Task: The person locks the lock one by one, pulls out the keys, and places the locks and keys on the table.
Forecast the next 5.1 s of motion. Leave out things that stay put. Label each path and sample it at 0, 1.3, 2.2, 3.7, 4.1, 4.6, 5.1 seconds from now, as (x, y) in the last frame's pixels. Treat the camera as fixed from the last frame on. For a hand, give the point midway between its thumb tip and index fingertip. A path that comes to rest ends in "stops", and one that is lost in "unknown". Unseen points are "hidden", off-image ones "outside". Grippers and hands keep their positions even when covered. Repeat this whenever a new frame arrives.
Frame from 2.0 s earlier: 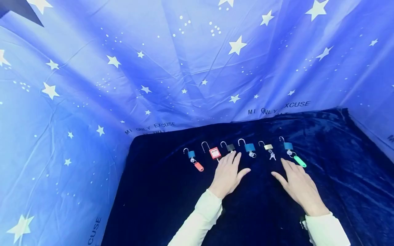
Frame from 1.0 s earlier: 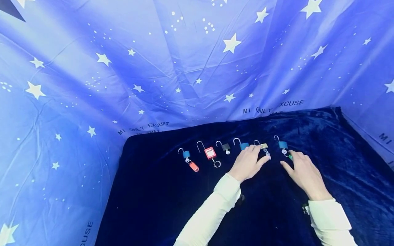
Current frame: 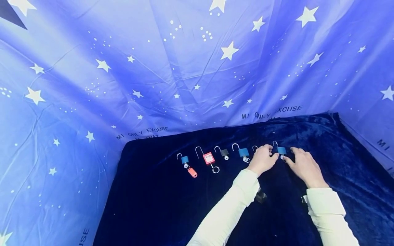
blue padlock: (281, 150) (280, 150) (281, 150) (266, 156) (264, 157) (260, 160) (256, 160)
key with green tag: (283, 157) (286, 165) (287, 167) (263, 172) (260, 175) (257, 177) (252, 179)
left hand: (282, 150) (284, 152) (286, 150) (266, 152) stops
right hand: (294, 154) (290, 153) (290, 155) (274, 161) (272, 162) (268, 164) (266, 164)

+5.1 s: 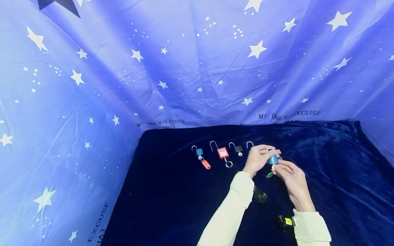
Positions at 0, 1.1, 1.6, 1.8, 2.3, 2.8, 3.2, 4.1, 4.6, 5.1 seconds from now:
blue padlock: (273, 159) (272, 157) (273, 158) (273, 157) (273, 157) (273, 158) (275, 159) (282, 153) (287, 153) (289, 146)
key with green tag: (271, 173) (269, 176) (273, 177) (273, 177) (271, 177) (270, 177) (273, 178) (284, 172) (295, 170) (301, 164)
left hand: (282, 150) (281, 148) (282, 147) (282, 147) (281, 148) (280, 150) (283, 151) (289, 153) (293, 153) (295, 146)
right hand: (282, 164) (274, 164) (274, 165) (275, 164) (275, 163) (274, 164) (276, 165) (286, 164) (294, 165) (304, 167)

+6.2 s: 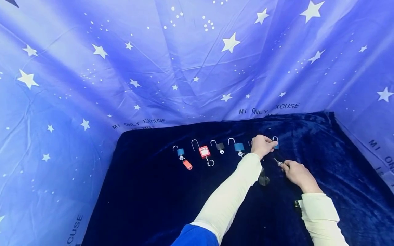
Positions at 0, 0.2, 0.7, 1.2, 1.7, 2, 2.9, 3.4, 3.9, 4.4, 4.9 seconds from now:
key with green tag: (280, 164) (279, 163) (278, 164) (278, 165) (286, 173) stops
small brass padlock: (250, 143) (250, 143) (250, 143) (250, 143) (250, 143) (250, 143) (255, 149) (254, 148) (254, 148) (256, 149) (251, 156)
left hand: (283, 143) (283, 144) (282, 145) (279, 144) (272, 141) (266, 140) (260, 145) (260, 147) (260, 148) (259, 145) (253, 143)
right hand: (288, 168) (290, 169) (291, 169) (295, 168) (295, 159) (288, 154) (268, 149) (266, 149) (265, 148) (265, 147) (262, 150)

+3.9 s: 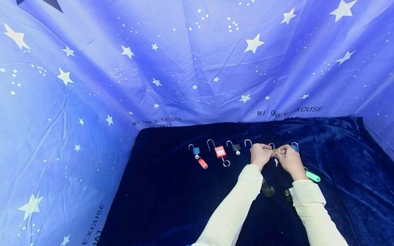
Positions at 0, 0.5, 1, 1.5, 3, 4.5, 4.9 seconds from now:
small brass padlock: (275, 150) (278, 150) (273, 156) (272, 159) (263, 162) (264, 159) (264, 158)
bunch of small silver keys: (276, 161) (278, 160) (274, 162) (273, 163) (264, 166) (265, 162) hidden
left hand: (278, 151) (278, 148) (272, 145) stops
right hand: (284, 152) (284, 150) (281, 153) (280, 154) (272, 156) (268, 159) (267, 160)

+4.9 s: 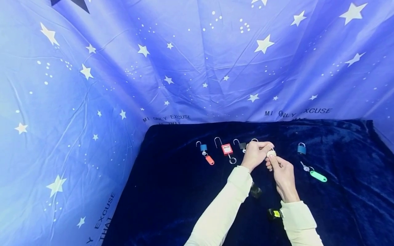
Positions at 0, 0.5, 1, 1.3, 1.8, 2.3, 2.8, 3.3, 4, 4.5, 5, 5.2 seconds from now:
small brass padlock: (272, 153) (271, 155) (271, 154) (275, 152) (276, 153) (276, 150) (277, 151) (280, 152) (276, 143) (277, 142) (279, 145) (279, 146)
bunch of small silver keys: hidden hidden hidden hidden hidden (276, 157) (276, 157) (279, 159) (283, 164) (284, 170) stops
left hand: (279, 146) (279, 148) (279, 148) (278, 154) (280, 153) (280, 150) (281, 151) (284, 151) (280, 142) (283, 142) (286, 145) (286, 146)
right hand: (273, 158) (272, 160) (274, 159) (277, 158) (277, 159) (280, 161) (280, 161) (284, 163) (290, 171) (295, 177) stops

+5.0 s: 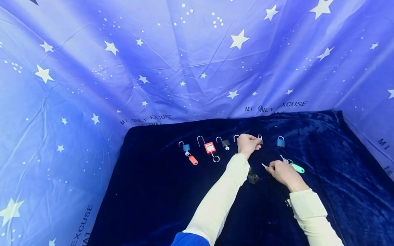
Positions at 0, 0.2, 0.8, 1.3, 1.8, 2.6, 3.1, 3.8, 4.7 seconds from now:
blue padlock with key on ring: (236, 138) (236, 138) (236, 138) (236, 138) (236, 138) (236, 149) (236, 147) (238, 149) (233, 150)
left hand: (266, 140) (266, 141) (265, 142) (260, 141) (252, 136) (242, 141) (246, 144) (249, 145) (245, 143)
right hand: (276, 172) (276, 172) (279, 173) (283, 173) (283, 161) (260, 146) (255, 146) (252, 151) (253, 144)

